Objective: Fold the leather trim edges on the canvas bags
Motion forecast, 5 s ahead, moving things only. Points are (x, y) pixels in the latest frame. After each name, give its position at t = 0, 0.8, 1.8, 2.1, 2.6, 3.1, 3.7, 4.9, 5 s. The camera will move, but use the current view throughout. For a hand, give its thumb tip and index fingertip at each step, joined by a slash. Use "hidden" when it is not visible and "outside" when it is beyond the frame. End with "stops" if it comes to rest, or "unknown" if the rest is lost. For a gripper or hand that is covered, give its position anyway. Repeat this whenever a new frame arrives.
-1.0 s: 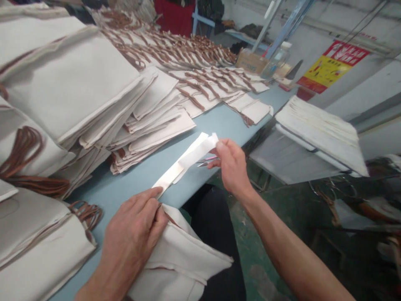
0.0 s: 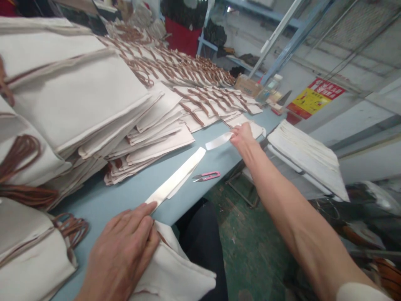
cream canvas bag with brown leather trim: (172, 268) outside outside outside outside outside outside outside outside
white fabric strip: (222, 139) (186, 265) outside outside outside hidden outside outside outside
left hand: (154, 228)/(153, 231) outside outside outside outside outside outside outside outside
right hand: (233, 109)/(229, 112) (216, 180)/(235, 219) outside outside outside unknown

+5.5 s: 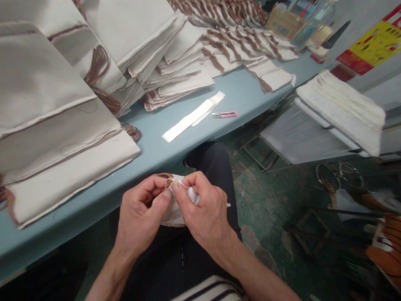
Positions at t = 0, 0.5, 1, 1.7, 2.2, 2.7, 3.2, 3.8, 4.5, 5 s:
cream canvas bag with brown leather trim: (174, 214) (179, 214) (182, 215) (179, 217) (175, 205) (178, 216) (193, 265) (183, 246) stops
white fabric strip: (191, 194) (192, 193) (191, 193) (181, 207) (173, 201) (165, 227) (167, 273) (169, 253) (171, 250) (167, 260)
left hand: (171, 190)/(173, 196) (171, 191)/(175, 195) (170, 193)/(180, 195) (173, 194)/(172, 205) (160, 186)/(160, 203) (151, 176)/(162, 184) (155, 228)/(164, 227) (159, 211)/(154, 234) (156, 209)/(168, 205) (148, 226)/(167, 214)
right hand: (176, 182)/(180, 189) (175, 187)/(183, 192) (175, 188)/(185, 195) (170, 192)/(179, 199) (172, 200)/(175, 209) (225, 254)/(217, 248) (120, 254)/(112, 216) (154, 215)/(173, 213) (170, 206)/(175, 207) (160, 219)/(165, 219)

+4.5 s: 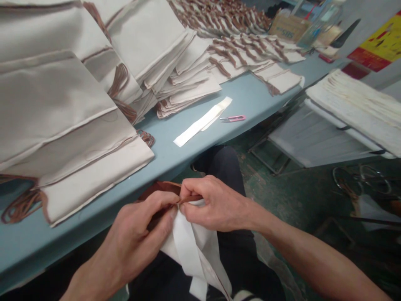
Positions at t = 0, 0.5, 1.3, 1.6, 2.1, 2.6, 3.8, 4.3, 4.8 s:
cream canvas bag with brown leather trim: (200, 247) (199, 247) (198, 270) (198, 274) (200, 282) (197, 265) (206, 274) (206, 284) (199, 277)
white fabric strip: (188, 251) (185, 260) (183, 274) (181, 282) (182, 297) (179, 289) (186, 284) (184, 288) (182, 274)
left hand: (172, 210)/(183, 207) (166, 227)/(183, 215) (165, 235)/(170, 243) (170, 234)/(168, 246) (176, 242)/(151, 278) (171, 249)/(147, 270) (178, 242)/(177, 264) (177, 239)/(160, 265) (177, 222)/(156, 248)
right hand: (185, 208)/(190, 209) (178, 220)/(181, 221) (190, 231)/(191, 237) (190, 229)/(189, 236) (181, 252)/(189, 255) (176, 218)/(196, 230) (183, 234)/(203, 242) (180, 244)/(206, 251) (165, 241)/(200, 234)

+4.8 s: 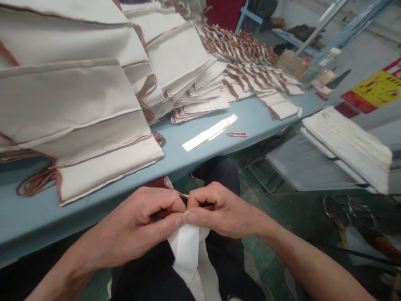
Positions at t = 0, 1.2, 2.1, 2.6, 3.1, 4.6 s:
cream canvas bag with brown leather trim: (202, 259) (188, 211) (206, 231) (248, 256) (270, 243) (208, 236)
white fabric strip: (187, 255) (197, 241) (234, 252) (302, 262) (355, 241) (236, 197)
left hand: (185, 213)/(165, 232) (184, 211)/(175, 230) unknown
right hand: (177, 225)/(204, 226) (197, 190)/(207, 201) (219, 199)/(228, 209) (283, 223)/(275, 223) (324, 190)/(306, 200) (221, 177)/(227, 184)

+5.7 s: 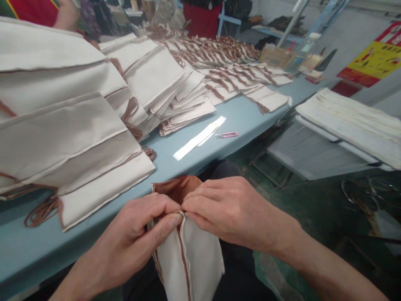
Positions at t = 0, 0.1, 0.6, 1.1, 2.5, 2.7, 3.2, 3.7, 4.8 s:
cream canvas bag with brown leather trim: (187, 255) (188, 255) (187, 266) (180, 276) (182, 277) (180, 266) (170, 261) (164, 266) (167, 270)
left hand: (178, 215)/(177, 232) (179, 216)/(179, 232) (176, 229)/(177, 245) (169, 238)/(175, 251) (179, 236)/(169, 260) (176, 221)/(162, 248) (159, 207)/(142, 235) (157, 210)/(135, 244) (164, 225)/(148, 251)
right hand: (187, 208)/(192, 219) (189, 205)/(194, 220) (194, 214)/(190, 225) (187, 231)/(182, 236) (186, 226)/(193, 236) (174, 215)/(176, 220) (165, 219)/(163, 207) (152, 232)/(166, 223) (168, 221)/(177, 227)

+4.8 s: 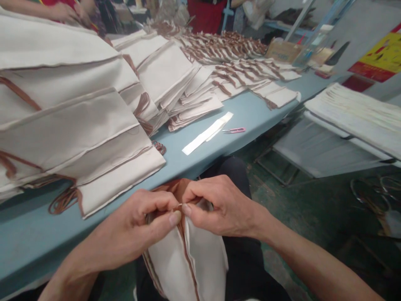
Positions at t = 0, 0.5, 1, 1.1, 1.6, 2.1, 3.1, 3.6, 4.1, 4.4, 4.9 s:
cream canvas bag with brown leather trim: (187, 251) (188, 254) (190, 252) (189, 252) (189, 256) (188, 259) (188, 260) (189, 254) (198, 247) (200, 244) (193, 246)
left hand: (182, 211)/(167, 234) (174, 210)/(176, 224) (164, 210)/(171, 217) (163, 207)/(169, 217) (169, 214)/(166, 223) (168, 218)/(168, 227) (170, 217)/(174, 222) (167, 215)/(160, 234) unknown
right hand: (185, 207)/(193, 214) (179, 216)/(186, 214) (182, 210)/(188, 213) (182, 210)/(189, 211) (180, 217)/(185, 217) (183, 219)/(190, 223) (181, 216)/(182, 222) (184, 217)/(182, 219) (185, 216)/(198, 214) (184, 213)/(199, 210) (177, 212)/(186, 212)

